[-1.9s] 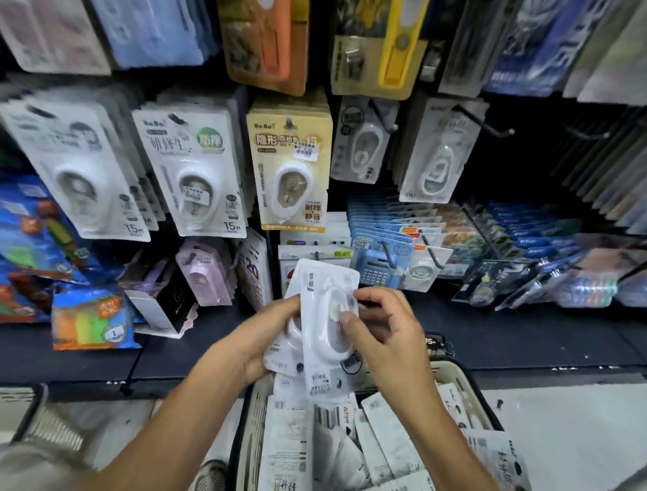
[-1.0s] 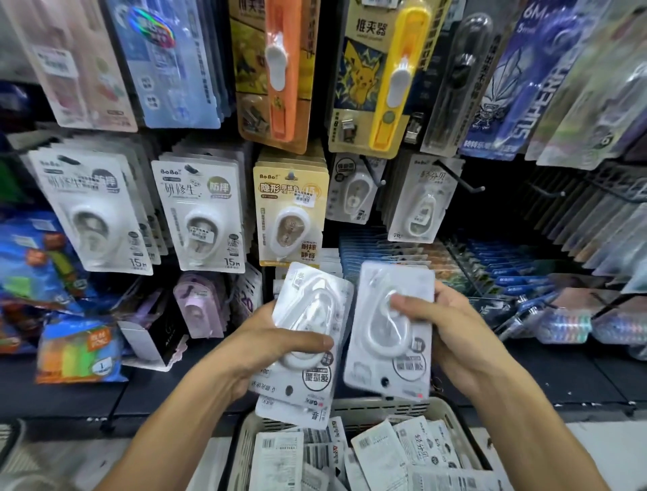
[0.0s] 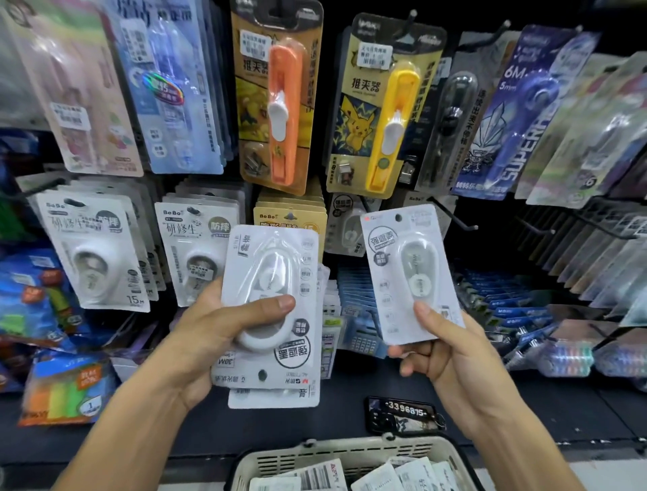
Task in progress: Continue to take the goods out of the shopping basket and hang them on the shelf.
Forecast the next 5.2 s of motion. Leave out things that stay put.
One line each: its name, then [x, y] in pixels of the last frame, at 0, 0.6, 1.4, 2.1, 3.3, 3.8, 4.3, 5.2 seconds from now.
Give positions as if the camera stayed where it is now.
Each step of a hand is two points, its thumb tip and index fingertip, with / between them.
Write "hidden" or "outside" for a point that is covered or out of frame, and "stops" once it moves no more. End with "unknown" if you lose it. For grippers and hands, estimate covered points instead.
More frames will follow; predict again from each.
white M&G correction tape pack: [412, 273] [400, 269] [362, 229] [362, 229] hidden hidden hidden hidden
white M&G correction tape pack: hidden [338, 322] [348, 302] [381, 287] [378, 261] [350, 230] stops
white M&G correction tape pack: hidden hidden hidden hidden hidden hidden [336, 350] [385, 280]
white M&G correction tape pack: [269, 306] [288, 292] [300, 306] [268, 296] [280, 296] [296, 296] [330, 332] [280, 295]
left hand: [290, 321]/[287, 280] [301, 291]/[303, 263] [328, 311]/[329, 289] [294, 299]/[292, 276] [307, 305]/[300, 276] [314, 331]/[295, 292] [342, 365]/[323, 300] [289, 294]/[286, 261]
right hand: [412, 309]/[393, 298] [392, 282]/[380, 290] [346, 313]/[327, 318] [396, 302]/[386, 293] [415, 268]/[402, 282] [371, 301]/[402, 263] [336, 367]/[332, 324] [405, 298]/[393, 293]

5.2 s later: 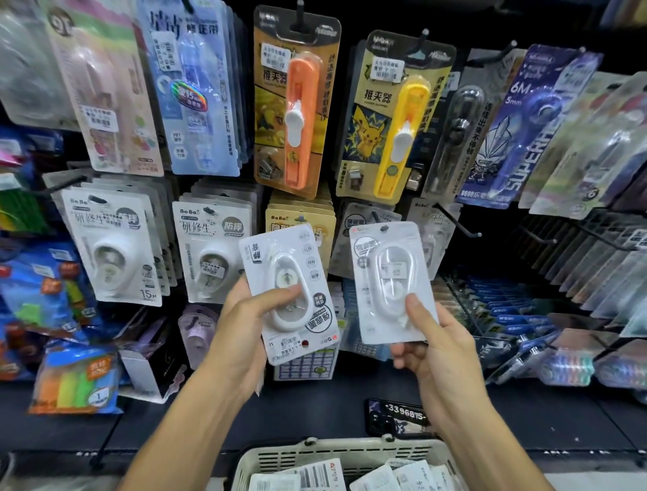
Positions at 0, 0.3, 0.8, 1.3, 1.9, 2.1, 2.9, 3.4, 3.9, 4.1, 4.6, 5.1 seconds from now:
white M&G correction tape pack: [392, 281] [379, 269] [368, 226] [368, 226] [368, 226] [368, 226] [368, 226] [368, 226] hidden hidden hidden hidden
white M&G correction tape pack: [290, 294] [296, 289] [332, 310] [345, 295] [402, 259] [405, 274] [376, 280] [390, 264] [372, 257] [361, 238] [375, 321] [375, 321]
left hand: [299, 293]/[296, 261] [304, 288]/[299, 261] [322, 298]/[305, 272] [297, 281]/[303, 262] [323, 276]/[325, 232] [318, 289]/[323, 237] [321, 288]/[322, 231] [318, 299]/[322, 243] [320, 298]/[323, 244] [319, 299]/[323, 244] [322, 375]/[328, 337] outside
right hand: [409, 300]/[398, 295] [385, 295]/[398, 289] [357, 287]/[371, 295] [350, 339]/[344, 327] [390, 274]/[392, 270] [395, 284]/[398, 280] [391, 296]/[391, 282] [405, 277]/[400, 264] [379, 266]/[376, 265] [364, 254]/[365, 263] [382, 381]/[382, 379] outside

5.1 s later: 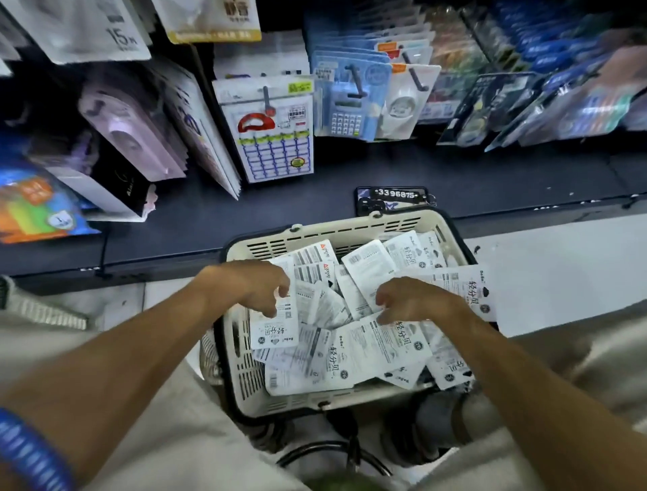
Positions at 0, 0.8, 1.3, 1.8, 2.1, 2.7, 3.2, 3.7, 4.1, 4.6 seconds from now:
white BoBo correction tape pack: hidden hidden [328, 274] [300, 274] [288, 259] [280, 278] [299, 239] hidden hidden hidden
white BoBo correction tape pack: hidden hidden hidden [302, 353] [311, 336] [312, 306] [311, 290] [307, 272] [297, 254] [300, 265]
white BoBo correction tape pack: hidden hidden hidden [448, 295] [448, 295] [448, 295] [442, 297] [368, 259] [346, 258] [346, 259]
left hand: [276, 314]/[286, 295] [330, 267]/[319, 264] [327, 267]/[333, 270] [313, 272]/[308, 238] [300, 265]/[298, 230] [299, 272]/[304, 245] [325, 280]/[324, 256] [324, 258]/[319, 239] [328, 208]/[347, 230] [341, 260]/[334, 239]
right hand: [373, 312]/[375, 299] [394, 254]/[389, 251] [376, 252]/[360, 248] [334, 311]/[345, 298] [339, 312]/[335, 303] [333, 267]/[334, 272] [420, 319]/[383, 299] [387, 254]/[368, 259] [362, 249]/[365, 263] [405, 277]/[407, 288]

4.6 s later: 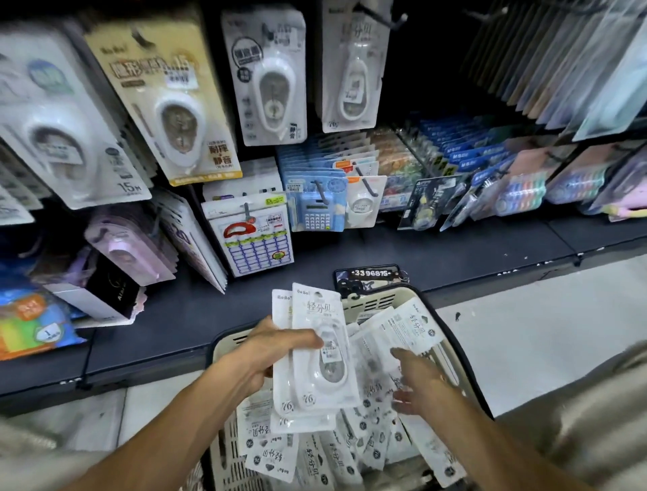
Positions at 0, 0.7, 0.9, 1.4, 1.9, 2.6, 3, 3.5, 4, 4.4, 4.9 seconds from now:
white M&G correction tape pack: hidden hidden hidden hidden hidden hidden hidden hidden hidden [303, 117] [275, 73]
white BoBo correction tape pack: hidden hidden hidden hidden hidden [253, 201] [265, 193] [286, 99] [298, 125] [193, 79] [204, 98]
white BoBo correction tape pack: [283, 354] [257, 242] [241, 202] [192, 148] [166, 128] [231, 123] [225, 126] [226, 121] [242, 150] [118, 90] [126, 95]
white BoBo correction tape pack: [323, 346] [297, 222] [266, 165] [206, 58] [174, 2] outside [422, 10] outside stops
white BoBo correction tape pack: [399, 334] [339, 237] [334, 170] [408, 67] [393, 70] outside outside hidden hidden hidden hidden
left hand: [321, 346]/[315, 324] [317, 244]/[315, 215] [302, 197]/[295, 175] [267, 186]/[274, 141] [264, 150]/[250, 105] [264, 108]/[271, 106] [261, 126]/[248, 106] [253, 114]/[248, 98] [270, 158]/[282, 141] [152, 106]/[152, 61] [152, 93]/[162, 71]
right hand: [388, 352]/[393, 362] [359, 239]/[344, 220] [327, 214]/[351, 155] [411, 106]/[433, 75] [412, 103]/[420, 62] [340, 104]/[347, 76] [438, 109]/[445, 79] [337, 140]/[330, 135] [334, 133]/[310, 133] [335, 111]/[311, 116] [310, 112]/[317, 73]

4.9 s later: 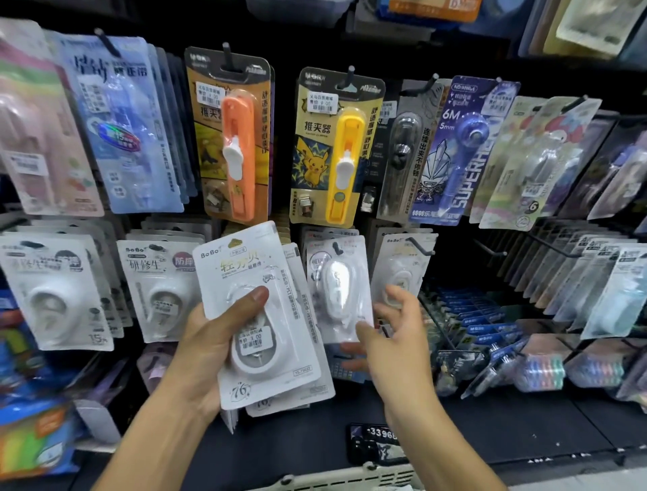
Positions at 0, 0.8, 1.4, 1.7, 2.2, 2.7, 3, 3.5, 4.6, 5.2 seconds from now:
white BoBo correction tape pack: [311, 339] [435, 313] [443, 251] [443, 251] hidden hidden hidden hidden hidden hidden
white BoBo correction tape pack: [255, 316] [305, 312] [374, 324] [431, 320] [426, 311] [393, 268] [397, 294] stops
white BoBo correction tape pack: hidden hidden hidden hidden hidden outside outside outside [374, 490] outside
left hand: [263, 302]/[271, 285] [306, 322]/[295, 278] [381, 324]/[377, 285] [366, 302]/[357, 257] [357, 320]/[354, 270] [345, 367]/[339, 310] outside/[334, 457] outside outside outside
right hand: [362, 312]/[371, 289] [442, 334]/[455, 316] [382, 338]/[407, 310] [440, 314]/[456, 290] [441, 304]/[443, 287] [406, 307]/[408, 274] [389, 490]/[378, 480] outside [447, 484]/[428, 485] outside

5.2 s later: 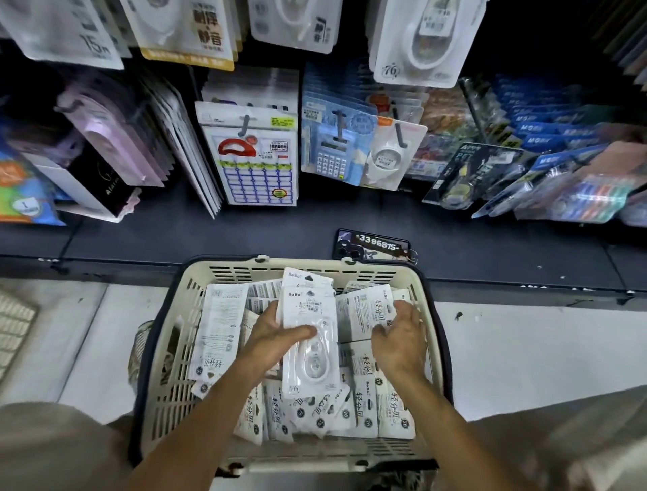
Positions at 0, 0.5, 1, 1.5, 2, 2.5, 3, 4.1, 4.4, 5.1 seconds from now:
white BoBo correction tape pack: [308, 281] [308, 272] [299, 321] [287, 329] [313, 275] [280, 161] outside outside outside outside
white BoBo correction tape pack: [309, 339] [305, 327] [295, 363] [312, 341] [337, 309] [312, 212] hidden hidden hidden hidden
white BoBo correction tape pack: [366, 312] [371, 305] [329, 361] [317, 343] [345, 313] [365, 228] outside outside outside outside
white BoBo correction tape pack: hidden hidden [382, 312] [385, 318] [390, 287] [477, 211] outside hidden hidden hidden
left hand: [316, 332]/[300, 308] [312, 323]/[295, 299] [329, 327]/[327, 331] [326, 344]/[315, 323] [354, 317]/[339, 270] [400, 200]/[350, 145] outside outside outside outside
right hand: [375, 326]/[389, 305] [362, 293]/[359, 258] [334, 327]/[348, 319] [396, 318]/[380, 293] [409, 271]/[394, 277] [456, 93]/[474, 108] outside outside [521, 8]/outside [475, 37]/outside

